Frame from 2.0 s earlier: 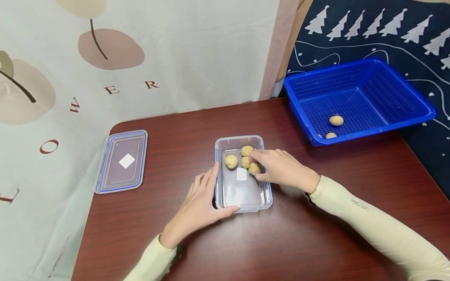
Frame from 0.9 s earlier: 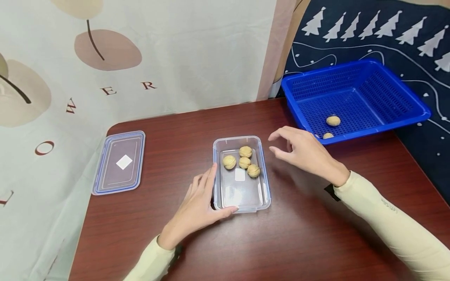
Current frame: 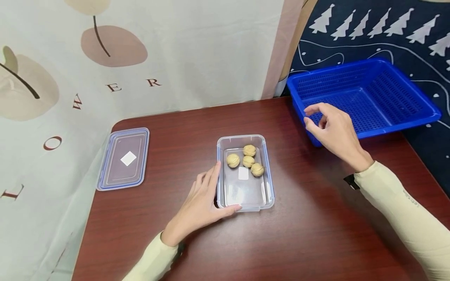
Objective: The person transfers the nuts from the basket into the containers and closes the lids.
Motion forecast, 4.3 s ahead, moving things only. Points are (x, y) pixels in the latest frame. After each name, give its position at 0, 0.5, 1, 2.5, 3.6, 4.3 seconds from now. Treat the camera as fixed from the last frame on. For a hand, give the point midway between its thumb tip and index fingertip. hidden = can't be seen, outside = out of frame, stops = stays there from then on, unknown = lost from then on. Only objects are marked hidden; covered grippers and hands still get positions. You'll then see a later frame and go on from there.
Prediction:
walnut: (340, 120) (340, 120) (340, 120) (334, 117) (309, 125) (279, 148)
right hand: (300, 116) (314, 111) (323, 111) (328, 116) (303, 128) (273, 151)

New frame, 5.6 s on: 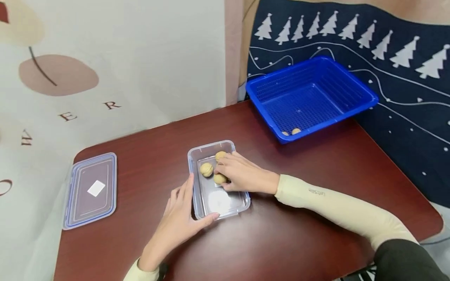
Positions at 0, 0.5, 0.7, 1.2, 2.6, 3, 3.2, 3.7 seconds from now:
walnut: (285, 134) (285, 134) (285, 134) hidden hidden (283, 130) (281, 124) (281, 116)
right hand: (216, 181) (215, 176) (221, 170) (257, 126) (277, 135) (276, 131) (274, 124) (275, 116)

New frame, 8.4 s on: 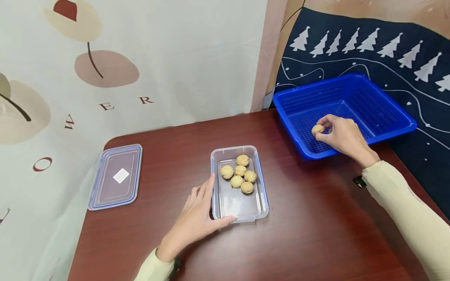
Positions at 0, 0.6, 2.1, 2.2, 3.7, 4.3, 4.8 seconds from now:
walnut: (318, 130) (297, 141) (237, 197) (243, 209) stops
clear plastic lid with blue rim: (117, 176) (117, 176) (117, 176) (117, 176) (119, 175) (121, 176) (135, 170)
left hand: (218, 196) (218, 196) (215, 199) (211, 197) (90, 179) (93, 182) (100, 171)
right hand: (311, 130) (291, 141) (231, 194) (230, 194) (247, 189) stops

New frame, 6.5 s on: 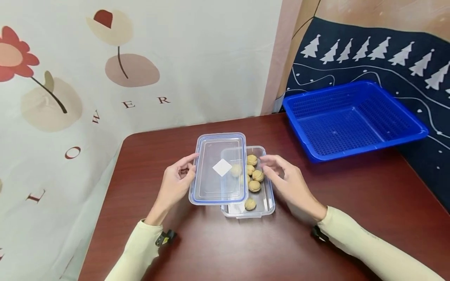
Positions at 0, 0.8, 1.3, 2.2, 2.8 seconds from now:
clear plastic lid with blue rim: (220, 168) (244, 162) (249, 159) (245, 180) hidden
left hand: (190, 162) (213, 162) (211, 163) (219, 181) unknown
right hand: (256, 165) (265, 157) (271, 160) (260, 185) unknown

